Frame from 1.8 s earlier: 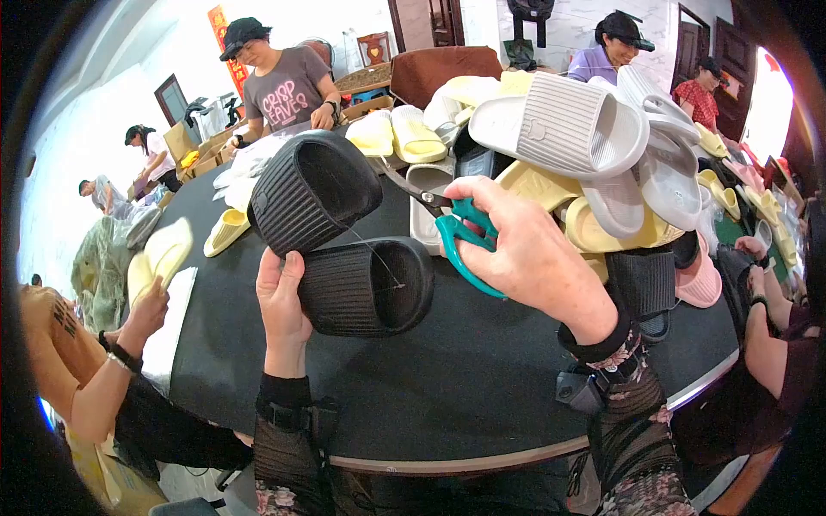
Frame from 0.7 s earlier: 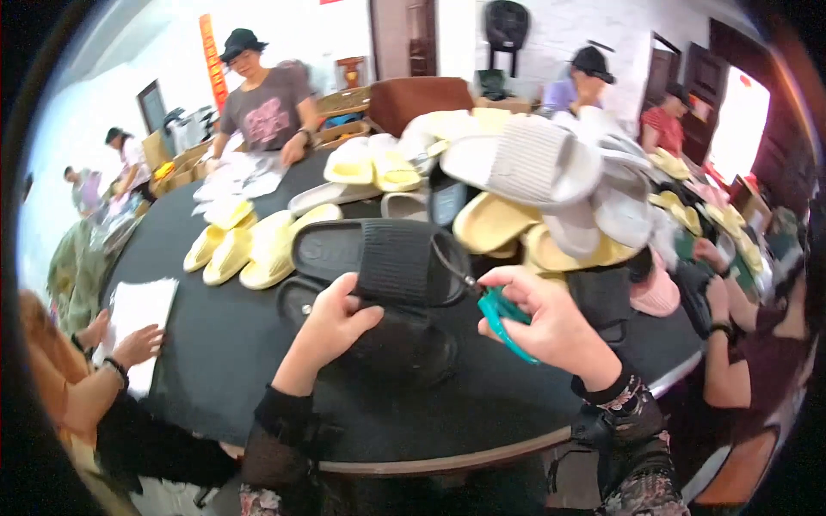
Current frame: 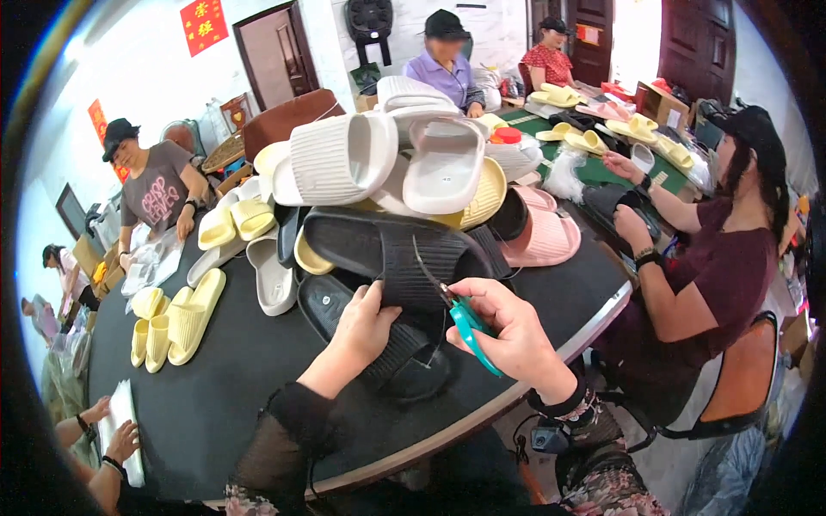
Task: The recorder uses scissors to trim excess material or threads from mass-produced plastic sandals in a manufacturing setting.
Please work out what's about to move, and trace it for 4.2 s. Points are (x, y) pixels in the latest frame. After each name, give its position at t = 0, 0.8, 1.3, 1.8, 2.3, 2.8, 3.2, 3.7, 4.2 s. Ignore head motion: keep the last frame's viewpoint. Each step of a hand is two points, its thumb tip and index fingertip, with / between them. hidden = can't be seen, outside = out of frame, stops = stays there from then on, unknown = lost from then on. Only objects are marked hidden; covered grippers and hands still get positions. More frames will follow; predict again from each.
teal-handled scissors: (461, 312) (458, 252) (444, 257) (275, 318) (241, 369) (256, 360) (267, 375) (221, 322) (239, 327)
pair of black sandals: (385, 290) (396, 243) (374, 243) (359, 267) stops
pair of yellow sandals: (183, 320) (183, 320) (183, 320) (183, 320) (190, 325) (221, 370) (242, 368) (242, 360) (202, 395)
left hand: (396, 310)/(387, 287) (411, 258)/(403, 235) (413, 258)/(403, 234) (190, 321)/(186, 313) (176, 361)/(177, 360) (247, 402)/(249, 383) (221, 370)/(218, 355) (228, 350)/(228, 348) (195, 389)/(186, 373)
right hand: (449, 336)/(451, 288) (450, 270)/(450, 238) (438, 271)/(432, 239) (274, 338)/(262, 305) (239, 388)/(233, 361) (253, 378)/(248, 349) (266, 390)/(256, 362) (218, 340)/(213, 309) (240, 348)/(227, 314)

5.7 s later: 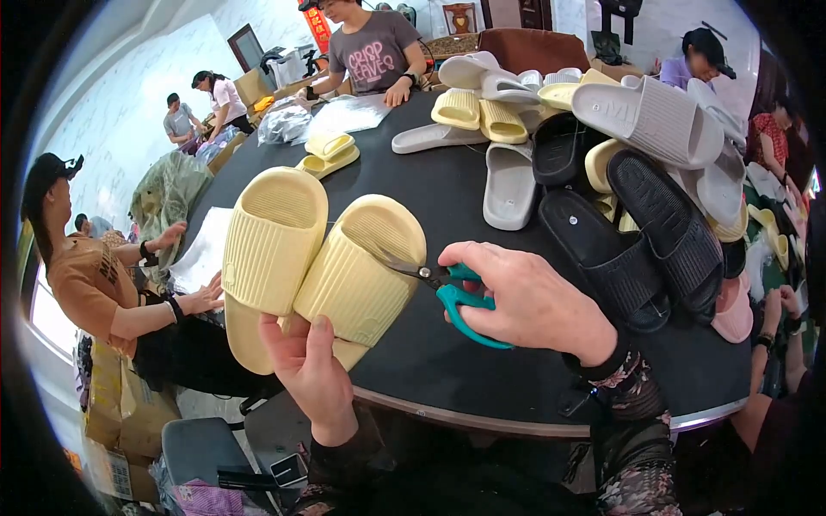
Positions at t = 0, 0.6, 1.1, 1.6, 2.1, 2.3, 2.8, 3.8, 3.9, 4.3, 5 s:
teal-handled scissors: (445, 286) (474, 254) (476, 267) (478, 274) (478, 278) (479, 276) (480, 279) (483, 288) (483, 284) (484, 289) (444, 291)
pair of yellow sandals: (316, 273) (302, 274) (300, 278) (300, 281) (302, 283) (302, 283) (306, 282) (308, 281) (309, 282) (318, 278) (347, 282)
left hand: (316, 319)/(274, 288) (300, 328)/(253, 297) (297, 336)/(252, 296) (292, 343)/(249, 300) (291, 342)/(249, 300) (293, 342)/(250, 300) (295, 344)/(257, 300) (294, 341)/(265, 301) (294, 341)/(265, 301) (303, 342)/(272, 300) (346, 340)/(313, 297)
right hand: (462, 301)/(455, 261) (490, 272)/(482, 233) (489, 282)/(481, 242) (493, 290)/(480, 253) (492, 293)/(480, 259) (493, 292)/(483, 257) (496, 296)/(485, 258) (500, 304)/(488, 269) (501, 301)/(490, 264) (503, 301)/(493, 270) (465, 309)/(455, 267)

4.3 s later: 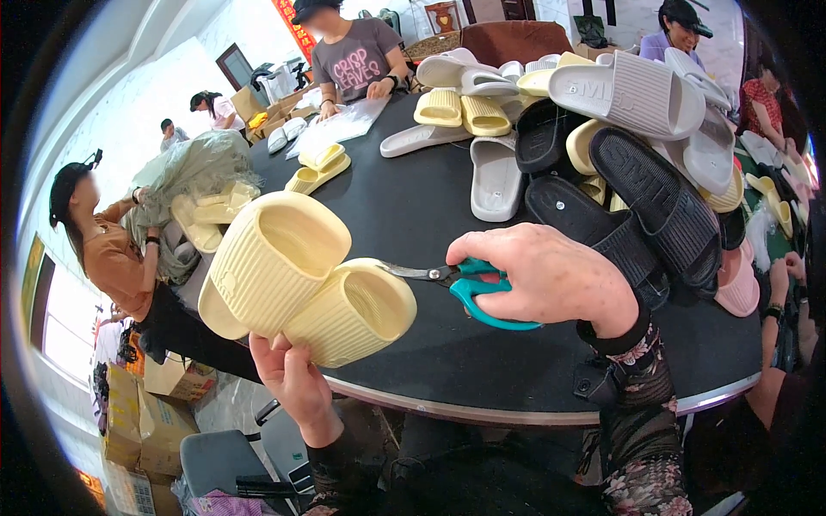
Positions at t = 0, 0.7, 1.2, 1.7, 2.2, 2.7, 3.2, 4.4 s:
teal-handled scissors: (462, 281) (420, 286) (422, 274) (429, 270) (439, 268) (439, 270) (436, 272) (432, 293)
pair of yellow sandals: (307, 284) (333, 285) (351, 285) (346, 287) (333, 304) (331, 304) (331, 305) (273, 302)
left hand: (298, 345)/(267, 308) (337, 341)/(304, 302) (362, 353)/(325, 300) (368, 343)/(339, 301) (371, 344)/(341, 302) (368, 344)/(338, 301) (370, 345)/(338, 300) (290, 340)/(253, 309)
right hand: (480, 292)/(470, 262) (442, 302)/(430, 262) (440, 294)/(432, 249) (439, 289)/(426, 247) (439, 291)/(438, 246) (441, 292)/(437, 248) (446, 294)/(437, 250) (435, 318)/(426, 269)

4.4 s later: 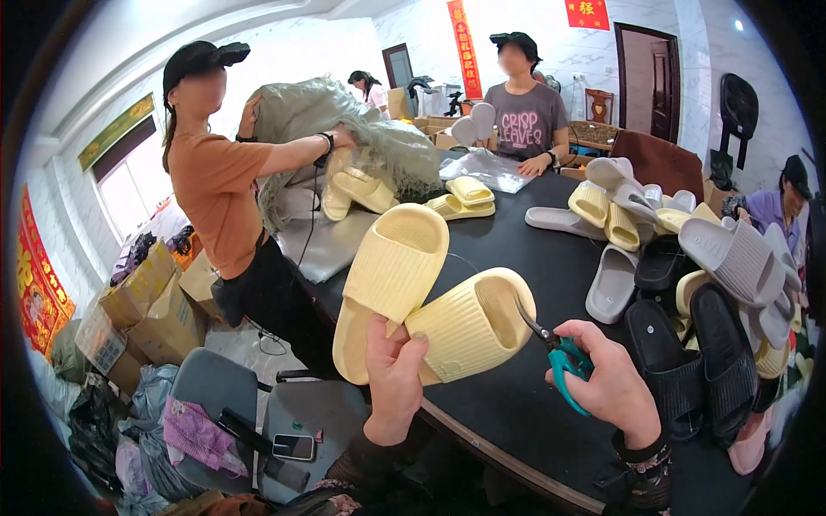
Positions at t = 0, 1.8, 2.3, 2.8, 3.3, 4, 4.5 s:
teal-handled scissors: (560, 352) (542, 360) (544, 357) (572, 336) (568, 342) (569, 347) (644, 383)
pair of yellow sandals: (423, 299) (463, 307) (462, 305) (491, 323) (512, 354) stops
left hand: (422, 337)/(398, 295) (430, 343)/(404, 297) (430, 341)/(407, 296) (488, 360)/(482, 319) (486, 365)/(485, 339) (459, 353)/(448, 329) (397, 358)/(390, 340)
right hand: (555, 372)/(563, 334) (547, 378)/(551, 344) (549, 377)/(550, 343) (568, 353)/(577, 317) (565, 361)/(570, 326) (575, 358)/(573, 331) (634, 387)/(636, 365)

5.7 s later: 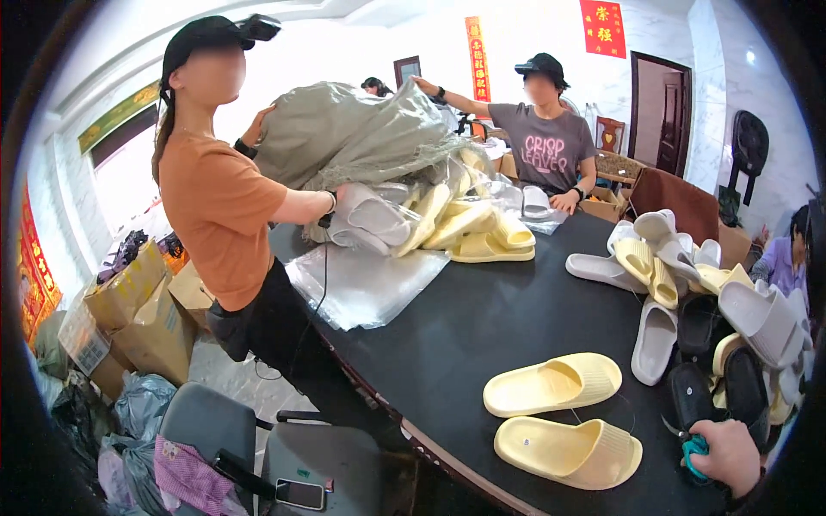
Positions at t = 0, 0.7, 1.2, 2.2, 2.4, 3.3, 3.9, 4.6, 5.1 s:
teal-handled scissors: (692, 448) (700, 410) (703, 386) (658, 440) (656, 443) (674, 430) (688, 457) (686, 396) (770, 374)
left hand: (378, 492)/(385, 485) (373, 484)/(380, 474) (372, 499)/(378, 488) (323, 395)/(322, 382) (284, 357)/(286, 353) outside/(772, 378) unknown
right hand: (686, 459)/(697, 438) (703, 426)/(706, 403) (707, 397)/(707, 376) (663, 447)/(666, 428) (662, 453)/(666, 436) (671, 444)/(676, 416) (675, 432)/(677, 398) (686, 407)/(692, 381) (761, 384)/(774, 359)

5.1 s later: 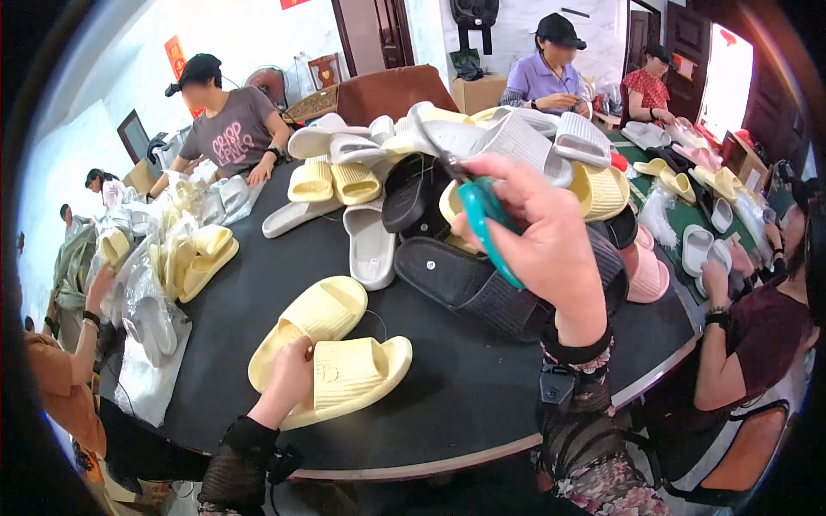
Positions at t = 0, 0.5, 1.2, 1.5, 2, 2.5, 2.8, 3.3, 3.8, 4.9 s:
teal-handled scissors: (474, 196) (498, 173) (487, 191) (457, 207) (450, 215) (389, 296) (375, 305) (365, 304) (371, 292) (350, 311)
pair of yellow sandals: (329, 357) (315, 235) (398, 148) stops
pair of light gray sandals: (346, 232) (346, 232) (346, 232) (346, 232) (346, 232) (346, 232) (348, 234) (348, 244) (350, 251) (283, 366)
left hand: (321, 352)/(310, 352) (278, 225)/(283, 235) (387, 194)/(382, 187) (327, 268)/(323, 265) (324, 285)/(317, 279) (284, 241)/(280, 240) (294, 230)/(282, 214) (338, 217)/(331, 220) (361, 224)/(342, 224) (251, 366)/(252, 355)
right hand: (463, 219)/(468, 175) (484, 185)/(496, 148) (478, 203)/(482, 167) (447, 225)/(454, 183) (451, 230)/(443, 196) (377, 299)/(379, 285) (365, 313)/(367, 290) (357, 316)/(363, 288) (360, 301)/(369, 278) (341, 320)/(346, 302)

